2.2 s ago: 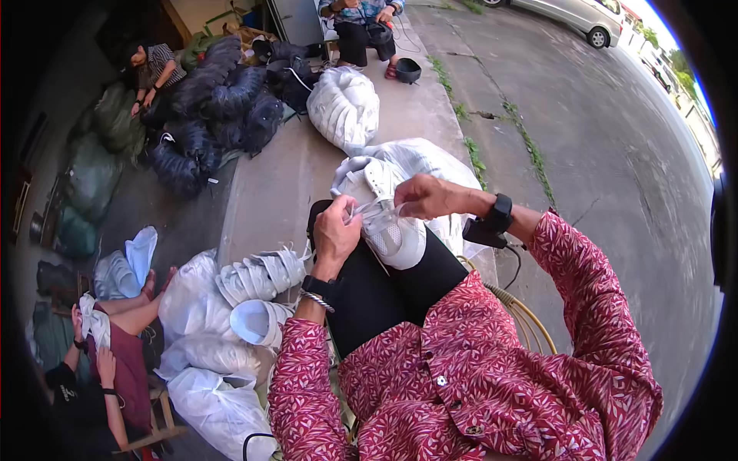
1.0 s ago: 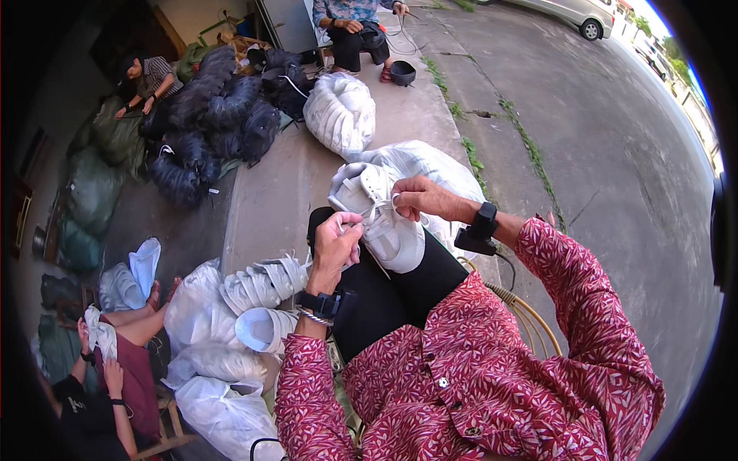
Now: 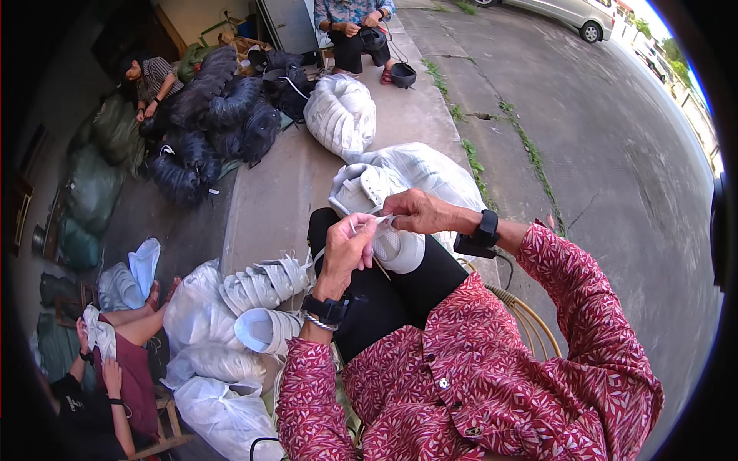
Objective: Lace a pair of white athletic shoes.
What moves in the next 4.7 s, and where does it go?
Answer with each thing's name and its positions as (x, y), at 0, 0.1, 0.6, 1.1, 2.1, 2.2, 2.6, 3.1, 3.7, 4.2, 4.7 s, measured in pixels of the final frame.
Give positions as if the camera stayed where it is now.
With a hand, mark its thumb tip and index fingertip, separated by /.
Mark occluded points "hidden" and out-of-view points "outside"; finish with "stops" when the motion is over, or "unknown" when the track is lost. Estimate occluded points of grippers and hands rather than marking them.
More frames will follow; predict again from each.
left hand: (374, 221)/(377, 225) (347, 220)/(347, 217) (284, 251)/(286, 263) (329, 225)/(329, 217) (348, 225)/(351, 236) (342, 224)/(341, 234) (345, 223)/(339, 215) (343, 224)/(341, 211) (373, 212)/(367, 210) (386, 226)/(379, 223) (378, 203)/(384, 204)
right hand: (396, 227)/(385, 224) (399, 210)/(393, 208) (395, 210)/(387, 204) (512, 101)/(507, 101) (560, 176)/(559, 175) (521, 166)/(518, 162) (393, 202)/(393, 209) (392, 207)/(394, 212) (387, 207)/(396, 206) (390, 206)/(363, 196) (389, 201)/(381, 189)

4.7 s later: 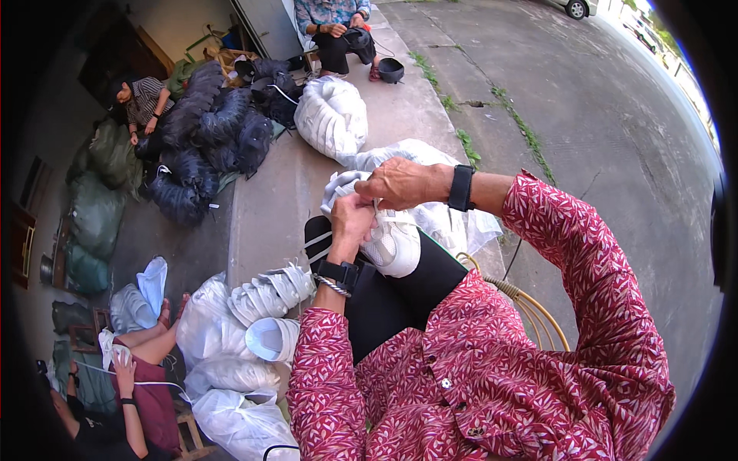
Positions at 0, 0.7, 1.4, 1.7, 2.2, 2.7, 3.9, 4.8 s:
white shoelace: (374, 219) (345, 241) (364, 230) (366, 232) (367, 232) (367, 232) (371, 220) (352, 226)
left hand: (371, 207)/(376, 208) (330, 230)/(332, 232) (349, 218)/(347, 218) (348, 219)/(346, 221) (348, 221)/(346, 222) (345, 217)/(344, 220) (343, 220)/(341, 218) (309, 246)/(308, 245)
right hand: (381, 204)/(372, 193) (341, 234)/(342, 230) (360, 209)/(358, 203) (368, 204)/(364, 198) (372, 209)/(367, 202) (368, 210)/(363, 200) (364, 204)/(351, 192) (362, 195)/(350, 183)

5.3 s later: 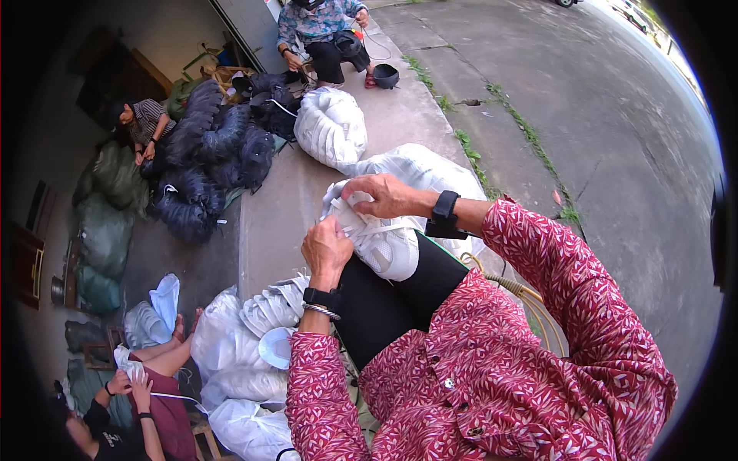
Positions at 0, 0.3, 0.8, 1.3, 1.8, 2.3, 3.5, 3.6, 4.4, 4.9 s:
white shoelace: (364, 229) (337, 242) (337, 240) (349, 242) (364, 229) (366, 231) stops
left hand: (334, 232)/(334, 232) (290, 270)/(289, 272) (324, 267)/(324, 248) (370, 251)/(375, 243) (346, 228)/(346, 227) (340, 235)/(338, 231) (347, 237)/(345, 234) (348, 236)/(345, 233) (345, 230)/(340, 226) (351, 227)/(348, 227)
right hand: (360, 208)/(347, 196) (354, 214)/(341, 206) (350, 229)/(348, 227) (310, 298)/(305, 296) (349, 206)/(345, 192) (352, 208)/(347, 194) (359, 218)/(351, 194) (360, 219)/(351, 194) (365, 219)/(352, 191) (358, 213)/(348, 201)

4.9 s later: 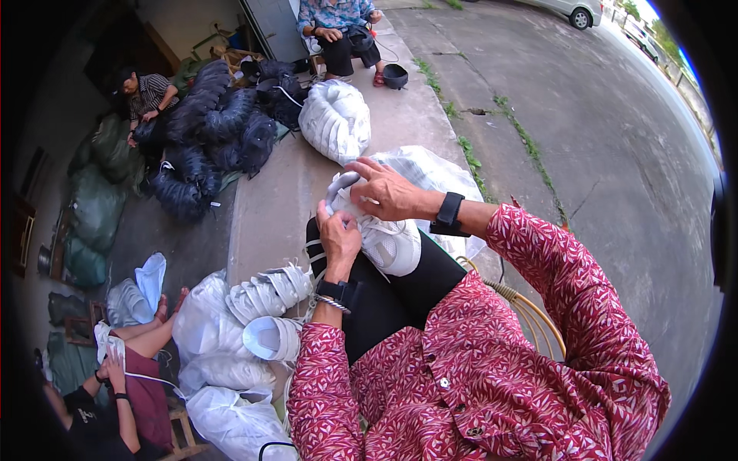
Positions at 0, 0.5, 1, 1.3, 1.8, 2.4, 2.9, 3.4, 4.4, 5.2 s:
left hand: (352, 220)/(349, 219) (354, 216)/(351, 215) (354, 221)/(351, 218) (350, 222)/(347, 216) (349, 237)/(339, 233) (328, 245)/(319, 249) (276, 272)/(271, 273) (353, 227)/(350, 224) (351, 229)/(347, 230) (349, 219)/(344, 214)
right hand: (363, 205)/(354, 192) (368, 213)/(362, 202) (370, 211)/(370, 209) (372, 206)/(373, 201) (365, 195)/(365, 201) (438, 116)/(435, 108) (591, 89)/(592, 85) (401, 214)/(392, 211) (367, 202)/(358, 195) (370, 209)/(368, 206)

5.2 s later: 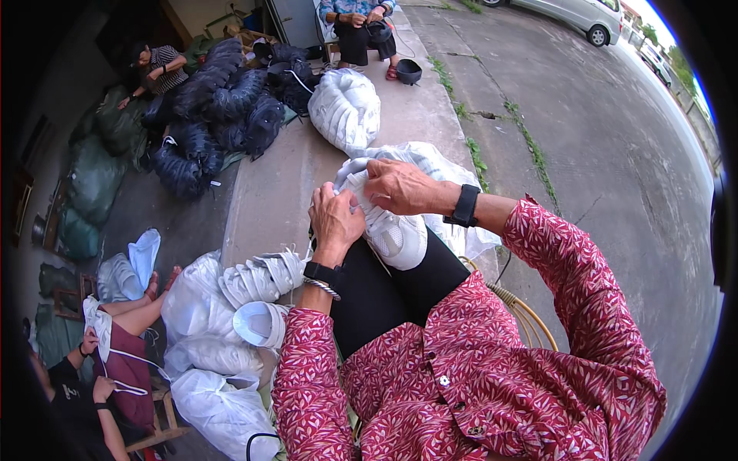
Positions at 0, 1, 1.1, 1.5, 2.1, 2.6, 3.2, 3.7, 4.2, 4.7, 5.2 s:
white shoelace: (371, 214) (372, 217) (371, 215) (371, 215) (372, 212) (368, 209) (371, 211) (376, 203) (365, 208) (347, 214) (360, 209)
left hand: (355, 208)/(350, 203) (363, 210)/(355, 206) (365, 209)/(356, 206) (360, 204)/(351, 203) (355, 203)/(349, 208) (337, 207)/(337, 218) (339, 224)/(346, 238) (281, 215)/(293, 216) (233, 273)/(239, 269) (212, 323)/(209, 320) (317, 212)/(322, 213)
right hand: (378, 200)/(377, 196) (376, 199)/(377, 195) (377, 202)/(379, 199) (371, 195)/(372, 186) (378, 186)/(375, 184) (382, 180)/(384, 184) (558, 129)/(547, 114) (574, 185)/(574, 180) (395, 189)/(395, 193) (374, 192)/(371, 187) (366, 177)/(365, 174)

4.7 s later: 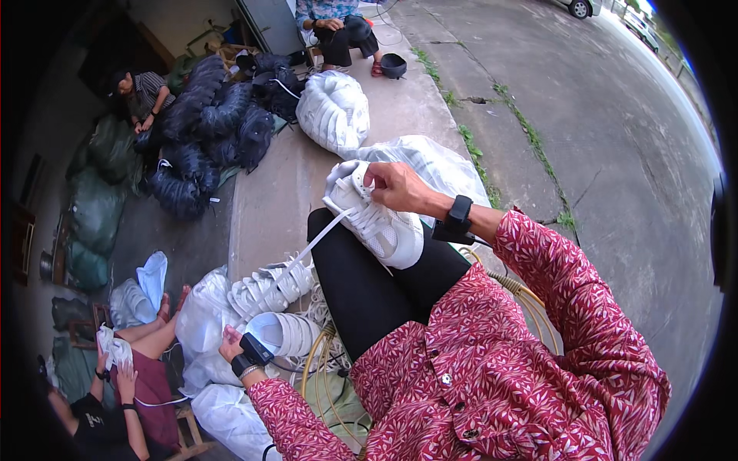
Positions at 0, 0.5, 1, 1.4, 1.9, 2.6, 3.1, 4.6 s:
white shoelace: (355, 213) (363, 209) (360, 219) (360, 218) (359, 219) (377, 209) (381, 203) (366, 200)
left hand: (230, 329)/(227, 326) (321, 216)/(327, 216) (354, 219)/(355, 222) (351, 220)/(354, 224) (345, 220)/(342, 207) (358, 195)/(356, 192) (394, 212)/(390, 215) (292, 213)/(298, 209)
right hand: (374, 192)/(372, 187) (365, 178)/(363, 175) (362, 206)/(359, 204) (364, 207)/(358, 206) (360, 211)/(355, 210) (383, 187)/(366, 177) (385, 187)/(367, 183) (426, 92)/(417, 100)

